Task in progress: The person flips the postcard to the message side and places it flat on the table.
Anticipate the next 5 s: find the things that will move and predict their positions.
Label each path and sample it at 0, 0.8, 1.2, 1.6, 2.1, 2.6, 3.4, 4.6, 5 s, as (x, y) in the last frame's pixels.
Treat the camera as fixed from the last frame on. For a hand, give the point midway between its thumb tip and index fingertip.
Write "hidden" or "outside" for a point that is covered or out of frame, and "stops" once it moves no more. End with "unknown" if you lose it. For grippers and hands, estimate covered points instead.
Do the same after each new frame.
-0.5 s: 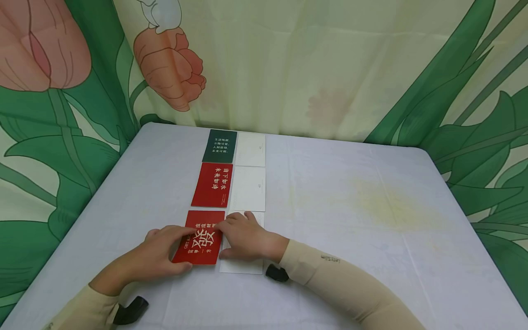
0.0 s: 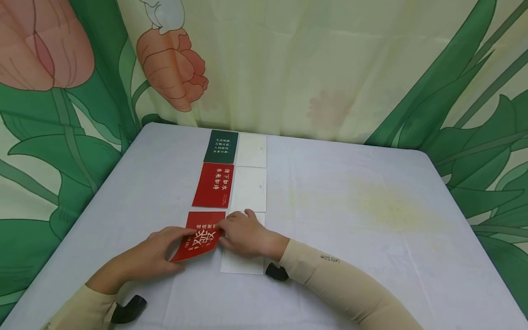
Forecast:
red postcard with large character: (199, 236) (199, 228) (196, 223) (197, 216) (197, 218) (199, 227) (199, 239) stops
left hand: (193, 254) (190, 239) (187, 228) (176, 214) (182, 213) (185, 221) (187, 233) stops
right hand: (219, 236) (217, 232) (218, 223) (220, 214) (217, 214) (219, 223) (219, 234) stops

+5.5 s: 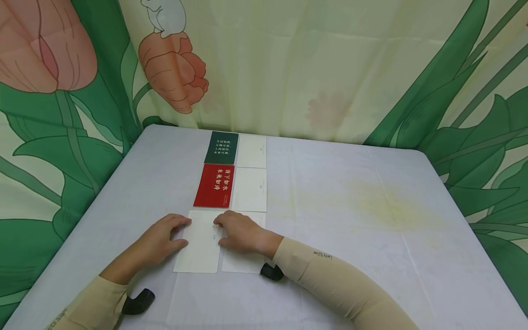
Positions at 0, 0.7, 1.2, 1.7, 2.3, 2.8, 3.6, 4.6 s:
left hand: (191, 235) (191, 234) (192, 234) (192, 233) (193, 229) (200, 195) (207, 196) (207, 193)
right hand: (219, 235) (219, 235) (219, 234) (220, 234) (224, 214) (228, 195) stops

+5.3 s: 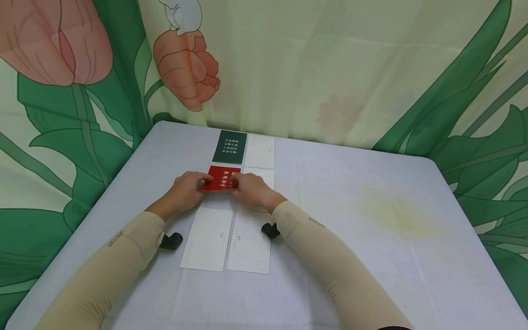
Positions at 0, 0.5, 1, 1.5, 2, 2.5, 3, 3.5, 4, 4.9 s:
left hand: (211, 187) (208, 181) (205, 174) (202, 167) (202, 167) (207, 168) (209, 172) (211, 176) (213, 181) (212, 185)
right hand: (234, 187) (236, 181) (236, 176) (238, 174) (242, 168) (240, 168) (239, 171) (241, 176) (242, 180) (242, 186)

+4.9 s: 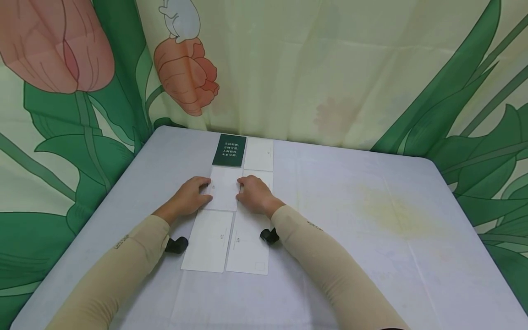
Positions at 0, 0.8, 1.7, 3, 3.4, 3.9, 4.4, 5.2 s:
left hand: (212, 188) (212, 189) (211, 188) (213, 152) (219, 153) (222, 154) (222, 156) (216, 151)
right hand: (241, 188) (240, 188) (240, 188) (251, 157) (243, 156) (238, 156) (237, 157) (241, 150)

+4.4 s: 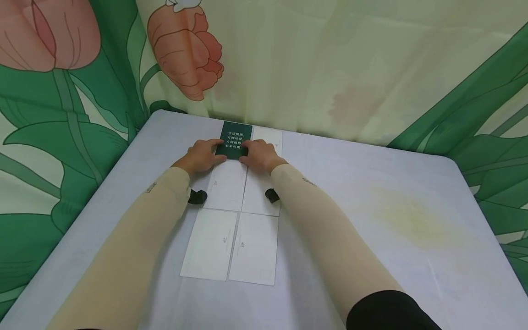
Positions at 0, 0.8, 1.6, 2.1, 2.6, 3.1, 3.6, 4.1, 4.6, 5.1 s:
dark green postcard: (233, 141) (234, 139) (228, 140) (231, 131) (233, 130) (236, 133) (236, 137) (236, 139) stops
left hand: (225, 149) (219, 143) (216, 137) (215, 133) (219, 132) (223, 134) (224, 137) (224, 139) (224, 141) (224, 144)
right hand: (243, 151) (247, 143) (249, 144) (251, 136) (253, 132) (253, 135) (253, 139) (251, 142) (251, 144) (251, 147)

